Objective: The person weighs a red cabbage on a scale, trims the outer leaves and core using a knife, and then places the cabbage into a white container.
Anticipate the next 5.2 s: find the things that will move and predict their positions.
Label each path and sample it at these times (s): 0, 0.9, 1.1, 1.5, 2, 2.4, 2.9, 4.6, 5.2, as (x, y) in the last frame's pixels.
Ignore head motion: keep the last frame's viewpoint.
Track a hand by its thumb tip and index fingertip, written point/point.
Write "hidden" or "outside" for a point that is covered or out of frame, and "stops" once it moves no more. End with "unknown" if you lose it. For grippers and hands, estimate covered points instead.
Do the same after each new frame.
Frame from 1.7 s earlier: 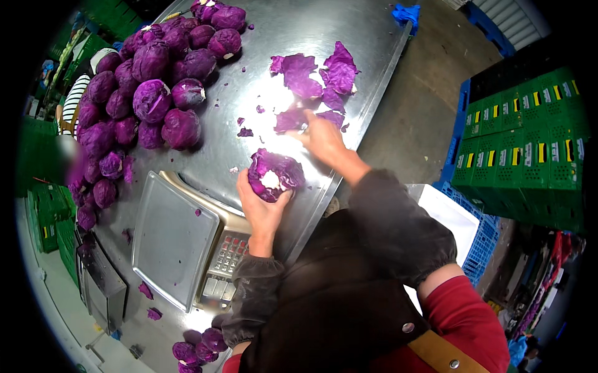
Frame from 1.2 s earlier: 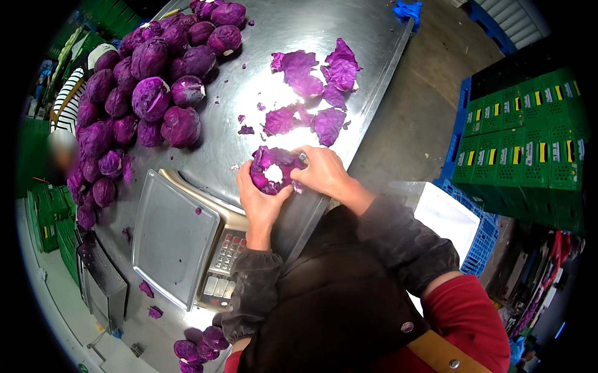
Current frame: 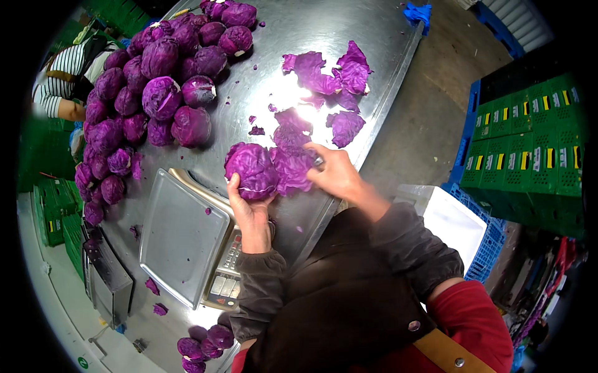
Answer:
red cabbage: (250, 171) (286, 168) (285, 167) (285, 173) (290, 169) (299, 170) (292, 163) (290, 152) (267, 186)
curved knife: (318, 161) (282, 168) (281, 179) (284, 154) (293, 140) (296, 138) (320, 171) (311, 149) (299, 139)
left hand: (236, 171)/(244, 164) (301, 187)/(268, 151) (301, 185)/(268, 153) (299, 183)/(266, 157) (304, 184)/(273, 149) (313, 182)/(280, 147) (312, 171)/(271, 148) (306, 154)/(265, 147) (207, 205)/(243, 178)
right hand: (310, 166)/(306, 141) (301, 187)/(293, 164) (298, 189)/(293, 171) (298, 173)/(297, 154) (293, 166)/(299, 146) (308, 158)/(315, 146) (333, 185)/(346, 188) (313, 160)/(324, 155) (285, 164)/(282, 156)

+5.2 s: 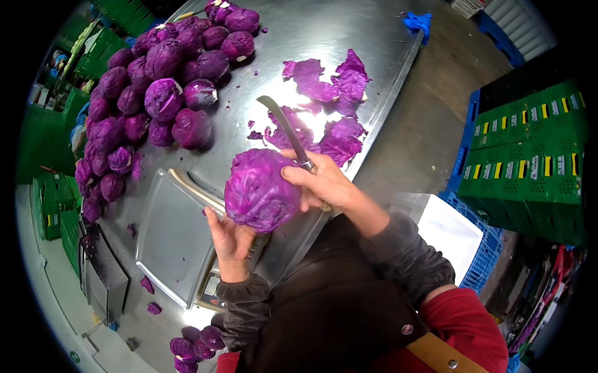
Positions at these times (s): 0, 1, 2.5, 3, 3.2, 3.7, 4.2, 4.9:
red cabbage: (263, 189) (219, 243) (234, 229) (226, 230) (228, 232) (232, 233) (239, 237) (179, 248)
curved knife: (295, 145) (218, 229) (303, 202) (231, 218) (265, 225) (242, 230) (294, 118) (283, 176)
left hand: (204, 206)/(240, 182) (212, 269)/(197, 237) (234, 246)/(203, 219) (204, 253)/(203, 223) (208, 257)/(203, 224) (218, 251)/(206, 223) (236, 255)/(213, 222) (189, 255)/(151, 248)
right hand: (280, 168)/(278, 161) (225, 248)/(221, 225) (272, 186)/(273, 185) (240, 241)/(234, 214) (242, 251)/(238, 222) (257, 243)/(252, 222) (308, 150)/(302, 127) (294, 202)/(293, 178)

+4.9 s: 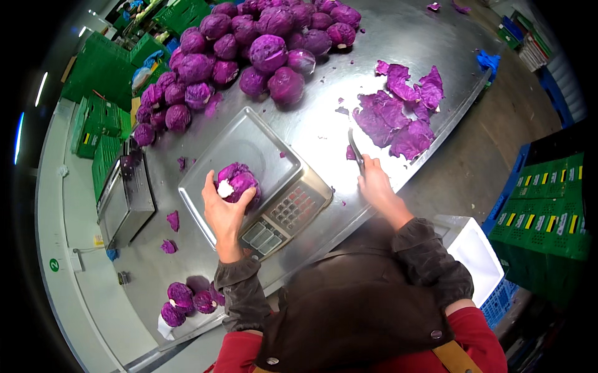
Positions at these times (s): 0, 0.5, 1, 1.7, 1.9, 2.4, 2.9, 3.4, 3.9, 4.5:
red cabbage: (237, 186) (252, 178) (289, 187) (442, 274) (443, 260) (442, 253) (462, 246) hidden hidden hidden
curved knife: (357, 154) (348, 167) (348, 167) (348, 167) (348, 167) (348, 167) (348, 167) (348, 167) (363, 156) (366, 162)
left hand: (251, 190)/(212, 172) (191, 197)/(198, 189) (265, 216)/(272, 177) (430, 270)/(432, 246) (430, 266)/(432, 242) (429, 265)/(436, 244) (441, 283)/(452, 266) (315, 234)/(314, 225) (179, 300)/(174, 308) (172, 295)/(174, 293)
right hand: (361, 179)/(365, 157) (259, 190)/(272, 145) (293, 217)/(328, 162) (452, 272)/(446, 281) (453, 258)/(447, 270) (447, 248)/(445, 262) (470, 264)/(470, 262) (380, 176)/(384, 164) (372, 165)/(375, 162) (369, 174)/(374, 172)

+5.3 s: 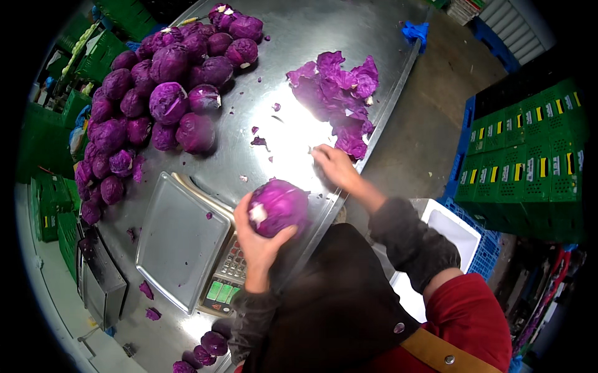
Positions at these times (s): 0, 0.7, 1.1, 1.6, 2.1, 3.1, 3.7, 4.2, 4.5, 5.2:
red cabbage: (278, 209) (289, 197) (292, 184) (293, 180) (304, 208) (293, 168) (299, 191) (304, 180) (310, 199) (298, 207)
curved knife: (313, 152) (321, 188) (297, 180) (291, 169) (312, 143) (293, 163) (329, 137) (284, 159) (304, 141) (317, 177)
left hand: (290, 228)/(251, 195) (300, 205)/(262, 182) (305, 190)/(266, 168) (303, 189)/(266, 169) (306, 220)/(273, 192) (307, 184)/(266, 157) (304, 214)/(274, 176) (317, 192)/(288, 163) (311, 216)/(290, 181) (300, 213)/(271, 188)
right hand: (314, 153)/(315, 154) (321, 200)/(323, 184) (313, 195)/(319, 173) (304, 181)/(310, 167) (311, 147)/(323, 148) (307, 176)/(312, 157) (316, 145)/(329, 138) (296, 172)/(299, 153) (308, 154)/(315, 147) (308, 186)/(309, 179)

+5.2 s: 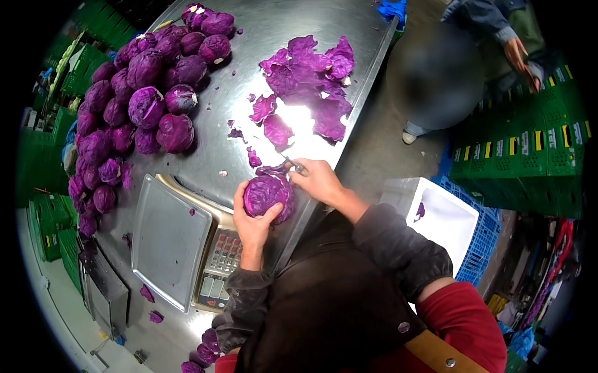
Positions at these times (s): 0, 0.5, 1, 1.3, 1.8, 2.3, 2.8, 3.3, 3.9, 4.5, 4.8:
red cabbage: (268, 197) (257, 185) (261, 181) (259, 175) (257, 178) (265, 178) (279, 183) (267, 177) (273, 174) (282, 165) (274, 178)
curved knife: (294, 165) (283, 150) (258, 144) (249, 139) (234, 155) (232, 163) (238, 134) (253, 164) (245, 186) (262, 111) (264, 79)
left hand: (280, 203)/(249, 181) (264, 190)/(235, 171) (270, 182)/(241, 169) (265, 174)/(239, 167) (259, 171)/(235, 187) (264, 169)/(249, 197) (270, 178)/(269, 205) (283, 176)/(245, 190) (288, 169)/(252, 184) (296, 167)/(264, 182) (270, 187)/(262, 198)
right hand: (286, 175)/(288, 168) (271, 161)/(278, 156) (262, 157)/(268, 152) (257, 149)/(268, 147) (244, 157)/(250, 157) (246, 162)/(252, 157) (258, 140)/(260, 137) (273, 166)/(251, 159) (253, 164)/(244, 160) (271, 117)/(266, 112) (272, 88)/(258, 81)

